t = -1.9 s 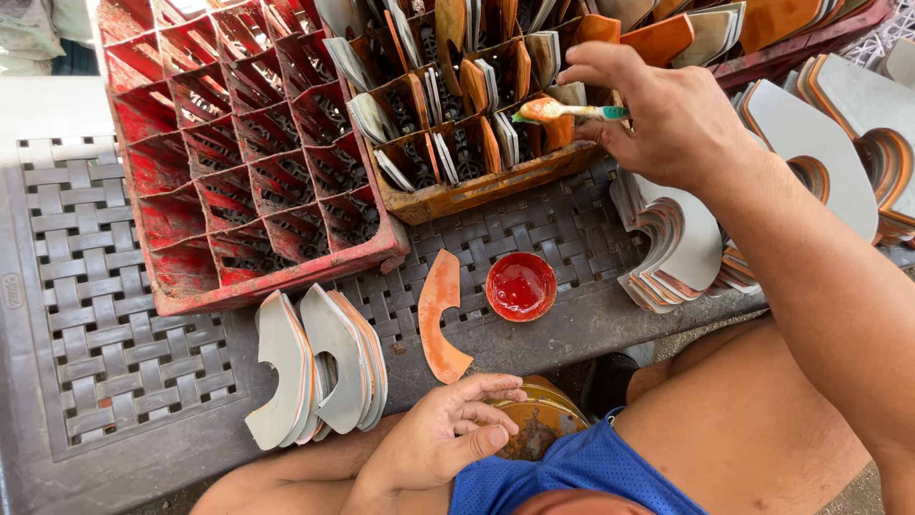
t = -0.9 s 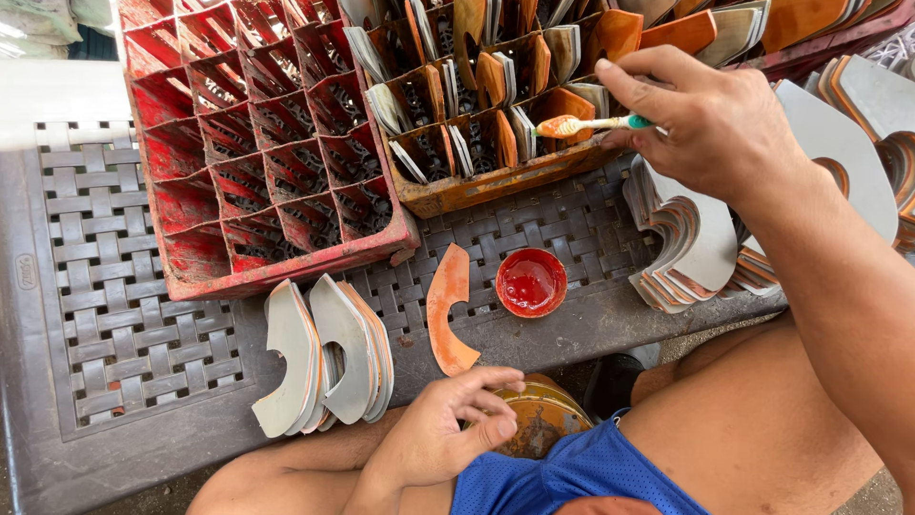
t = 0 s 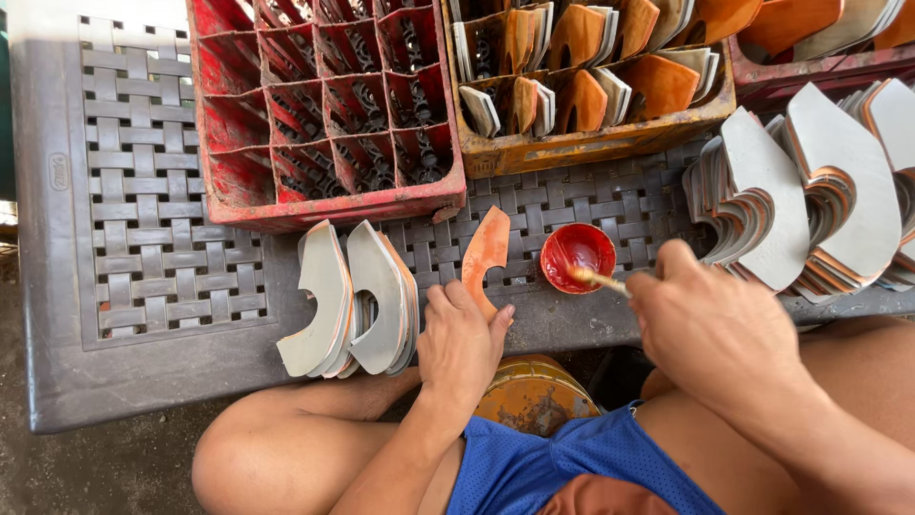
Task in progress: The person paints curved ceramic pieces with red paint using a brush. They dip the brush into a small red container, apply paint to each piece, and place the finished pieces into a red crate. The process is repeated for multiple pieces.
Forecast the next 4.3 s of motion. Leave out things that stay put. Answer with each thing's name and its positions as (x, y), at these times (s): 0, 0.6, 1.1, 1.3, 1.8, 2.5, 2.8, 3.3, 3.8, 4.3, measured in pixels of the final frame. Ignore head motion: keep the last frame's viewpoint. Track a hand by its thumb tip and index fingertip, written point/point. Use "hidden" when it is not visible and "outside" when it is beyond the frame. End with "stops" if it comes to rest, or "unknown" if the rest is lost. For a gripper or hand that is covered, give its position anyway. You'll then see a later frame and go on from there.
green and white toothbrush: (608, 283) (607, 308) (664, 288) (682, 235) (601, 235) (613, 215) (590, 277) (609, 250) (560, 304) (543, 325)
curved orange piece: (479, 260) (482, 290) (455, 257) (510, 269) (535, 262) (528, 262) (517, 263) (521, 272) (524, 283) (521, 279)
left hand: (512, 313)/(460, 295) (481, 324)/(459, 320) (450, 303)/(459, 281) (506, 315)/(509, 307) (534, 317)/(535, 304) (523, 328)/(524, 313) (510, 323)/(510, 323) (477, 344)/(510, 325) (457, 364)/(514, 331) (454, 375)/(511, 329)
right hand: (633, 304)/(640, 295) (630, 332)/(638, 314) (713, 301)/(684, 304) (721, 277)/(721, 240) (621, 282)/(607, 248) (637, 255)/(635, 223) (643, 301)/(621, 268) (632, 291)/(622, 260) (607, 333)/(580, 300) (587, 340)/(564, 312)

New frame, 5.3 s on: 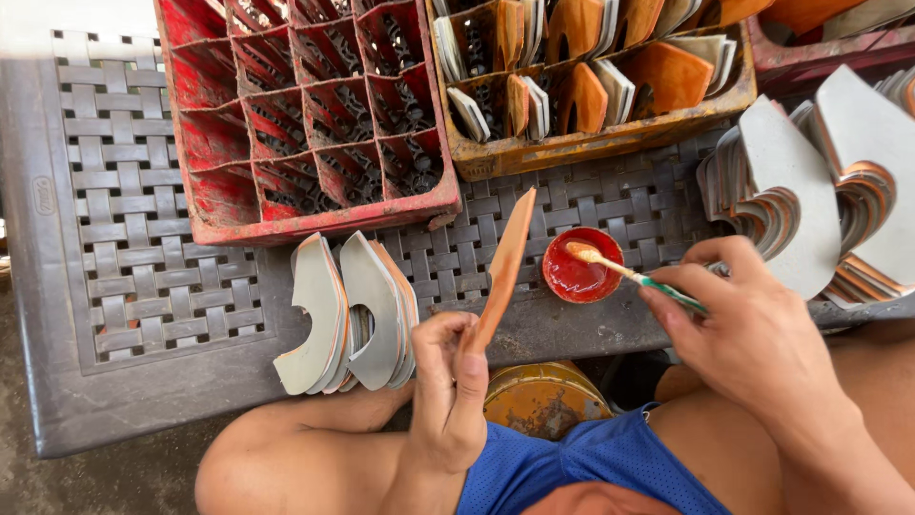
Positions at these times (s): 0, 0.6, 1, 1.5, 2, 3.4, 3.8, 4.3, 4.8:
green and white toothbrush: (632, 275) (620, 301) (604, 333) (582, 320) (593, 291) (574, 309) (565, 334) (549, 336) (592, 308)
curved orange piece: (505, 275) (493, 274) (489, 289) (524, 298) (532, 306) (537, 311) (528, 300) stops
left hand: (471, 354)/(467, 318) (488, 344)/(448, 305) (492, 353)/(452, 323) (512, 362)/(482, 339) (512, 373)/(484, 344) (515, 373)/(488, 344) (530, 403)/(464, 303) (536, 404)/(468, 304) (541, 403)/(471, 306)
right hand: (652, 303)/(664, 284) (640, 320)/(658, 311) (643, 346)/(655, 361) (631, 337)/(618, 297) (633, 320)/(607, 286) (609, 333)/(591, 300) (620, 358)/(596, 326) (602, 355)/(579, 325) (633, 337)/(613, 311)

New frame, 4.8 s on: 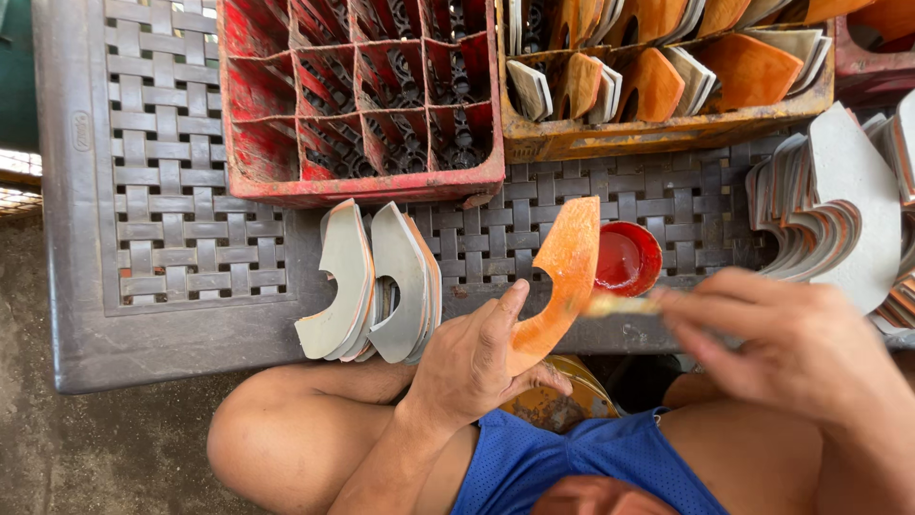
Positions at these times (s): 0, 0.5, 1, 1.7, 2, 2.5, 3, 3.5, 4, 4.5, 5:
green and white toothbrush: (632, 305) (637, 319) (682, 226) (803, 281) (619, 390) (642, 332) (663, 276) (662, 262) (661, 283) (705, 254) (655, 319)
curved orange piece: (569, 289) (594, 312) (589, 308) (544, 273) (597, 357) (570, 318) (522, 294) (519, 302) (521, 298) stops
left hand: (573, 395)/(519, 289) (567, 394)/(542, 312) (563, 371)/(540, 307) (486, 344)/(517, 290) (577, 448)/(549, 350) (616, 404)/(591, 313) (558, 367)/(546, 321) (554, 377)/(543, 330) (554, 373)/(544, 329) (551, 369)/(541, 324) (552, 366)/(542, 322)
right hand: (672, 338)/(654, 309) (696, 324)/(684, 289) (698, 276)/(702, 243) (705, 329)/(721, 279) (628, 413)/(628, 373) (582, 389)/(611, 339) (705, 318)/(699, 277) (701, 300)/(701, 259) (686, 312)/(702, 302) (763, 316)/(768, 284) (675, 358)/(678, 330)

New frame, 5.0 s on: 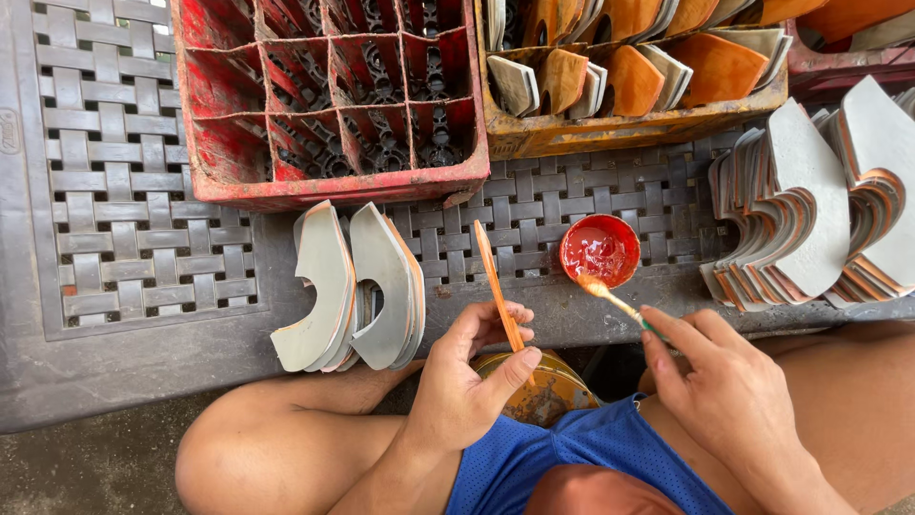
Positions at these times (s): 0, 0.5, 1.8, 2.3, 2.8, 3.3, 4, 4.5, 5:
green and white toothbrush: (623, 306) (818, 271) (577, 310) (610, 258) (556, 318) (672, 263) (607, 302) (593, 294) (594, 297)
curved orange piece: (497, 289) (495, 313) (522, 335) (515, 337) (540, 345) (545, 299) (544, 309) stops
left hand: (532, 360)/(519, 317) (506, 355)/(518, 318) (528, 400)/(546, 349) (525, 394)/(543, 348) (532, 405)/(550, 359) (517, 357)/(513, 308) (491, 342)/(512, 298) (494, 342)/(512, 300) (501, 338)/(510, 298)
right hand: (645, 342)/(645, 315) (713, 331)/(685, 316) (606, 311)/(600, 278) (617, 293)/(614, 265) (602, 323)/(594, 289) (713, 287)/(713, 253) (650, 308)/(645, 279) (635, 317)/(627, 292) (631, 311)/(626, 278)

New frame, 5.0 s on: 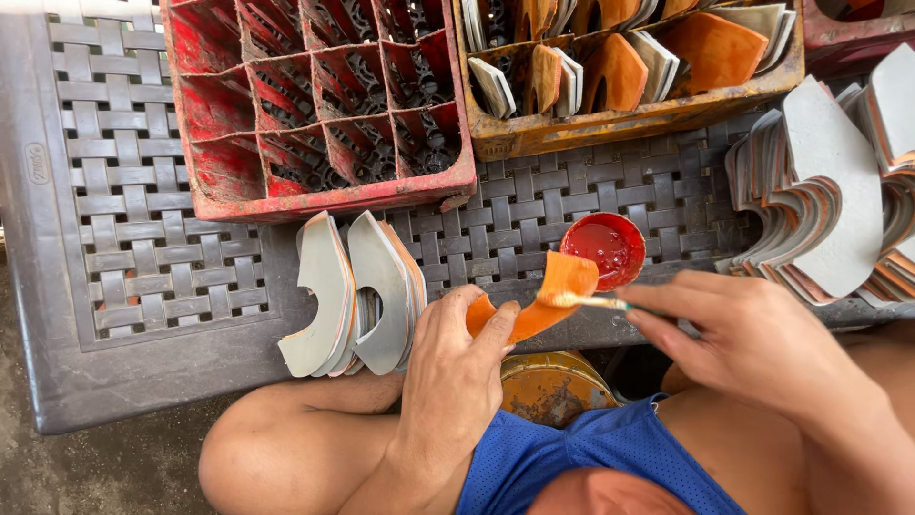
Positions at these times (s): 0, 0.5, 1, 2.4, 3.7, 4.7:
green and white toothbrush: (598, 302) (644, 251) (580, 299) (619, 422) outside hidden
curved orange piece: (540, 313) (527, 297) (519, 289) (524, 300) (827, 21) (827, 21)
left hand: (501, 344)/(509, 302) (495, 341)/(494, 297) (496, 340)/(488, 291) (538, 360)/(539, 318) (576, 424)/(568, 424) (369, 329)/(348, 324)
right hand: (638, 316)/(633, 280) (658, 288)/(661, 258) (625, 308)/(622, 276) (594, 398)/(594, 301) outside (791, 203)/(875, 139)

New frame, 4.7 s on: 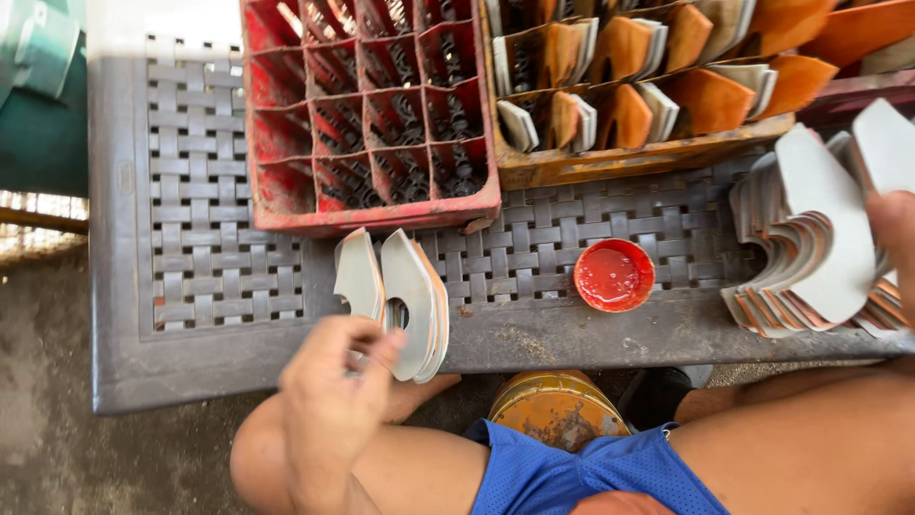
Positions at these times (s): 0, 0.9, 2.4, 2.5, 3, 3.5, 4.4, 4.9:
green and white toothbrush: hidden (746, 314) (634, 228) (575, 231) (608, 309) (679, 283) (711, 284) (634, 335)
curved orange piece: hidden hidden (543, 294) (509, 292) (468, 284) stops
bunch of curved grey pieces: (417, 303) (404, 300) (422, 296) (426, 301) (553, 337) (528, 311) (485, 299) (490, 299)
left hand: (397, 334)/(378, 329) (425, 340)/(401, 327) (392, 336)/(412, 322) (392, 338)/(417, 328) (548, 391)/(544, 361) (510, 370)/(513, 368) (435, 345)/(483, 354) (441, 343)/(491, 345)
right hand: (775, 230)/(841, 176) (700, 309)/(711, 273) (575, 272)/(590, 246) (566, 274)/(591, 218) (556, 354)/(564, 274) (664, 329)/(703, 292) (731, 312)/(739, 283) (646, 358)/(649, 334)

